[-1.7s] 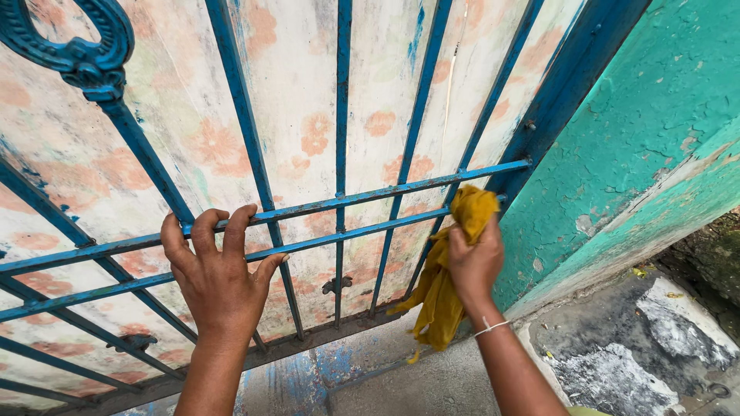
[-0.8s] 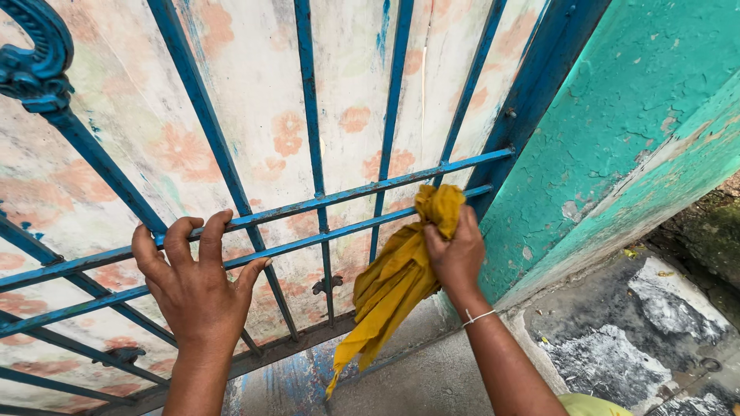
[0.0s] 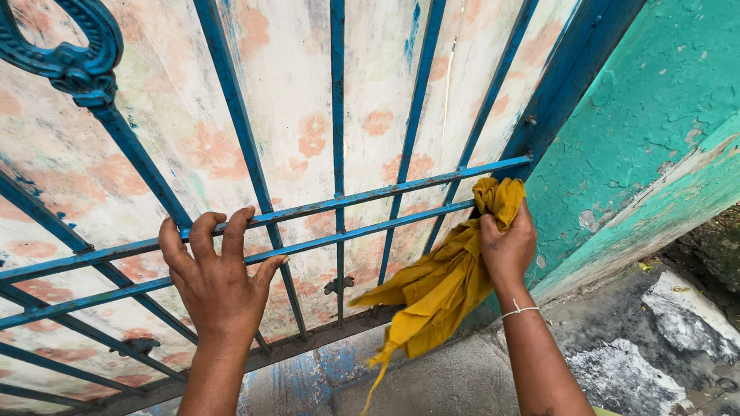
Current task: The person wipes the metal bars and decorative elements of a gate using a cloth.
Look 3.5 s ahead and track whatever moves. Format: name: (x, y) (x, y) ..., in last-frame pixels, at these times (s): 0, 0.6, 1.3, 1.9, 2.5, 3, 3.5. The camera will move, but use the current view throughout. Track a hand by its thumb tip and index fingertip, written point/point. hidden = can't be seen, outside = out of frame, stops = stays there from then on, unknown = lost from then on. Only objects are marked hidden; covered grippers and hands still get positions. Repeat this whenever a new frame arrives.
mustard yellow cloth: (453, 263) (408, 270) (414, 267) (394, 273) (378, 269) (425, 249) (293, 339)
left hand: (281, 266)/(249, 213) (281, 265)/(251, 212) (278, 267)/(249, 213) (281, 267)/(252, 214) (283, 269)/(253, 214) (284, 265)/(255, 214) (321, 336)/(250, 287)
right hand: (479, 215)/(497, 197) (449, 226)/(474, 209) (454, 224)/(467, 208) (413, 241)/(425, 226) (384, 250)/(396, 230) (395, 248)/(422, 223) (288, 296)/(284, 268)

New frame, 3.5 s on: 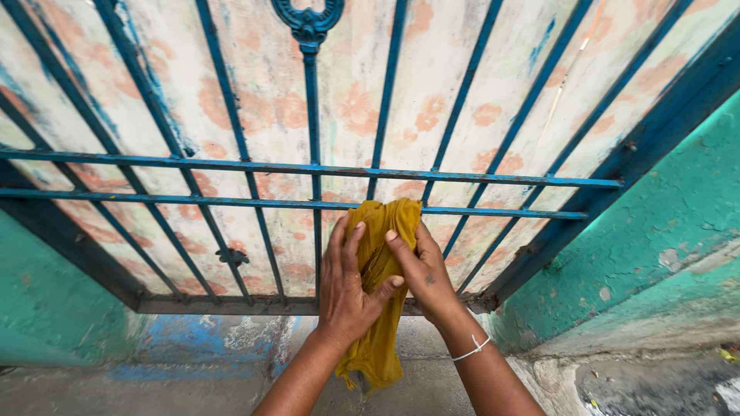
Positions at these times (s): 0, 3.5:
mustard yellow cloth: (379, 275) (82, 249)
left hand: (401, 280)/(360, 222) (31, 209)/outside

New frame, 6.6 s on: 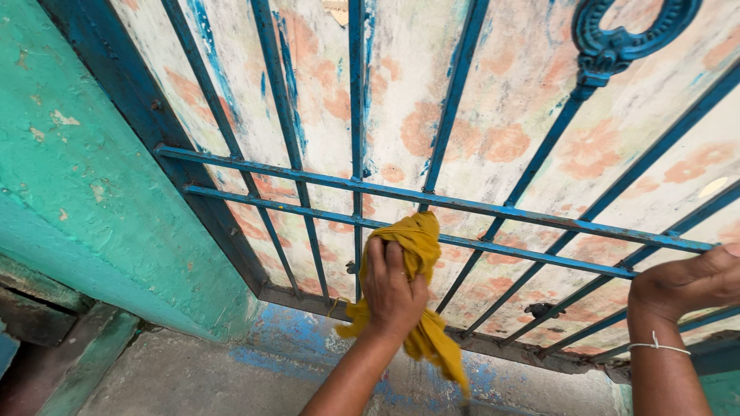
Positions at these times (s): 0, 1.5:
mustard yellow cloth: (412, 275) (445, 280)
left hand: (414, 264)/(390, 237) (468, 272)/(459, 254)

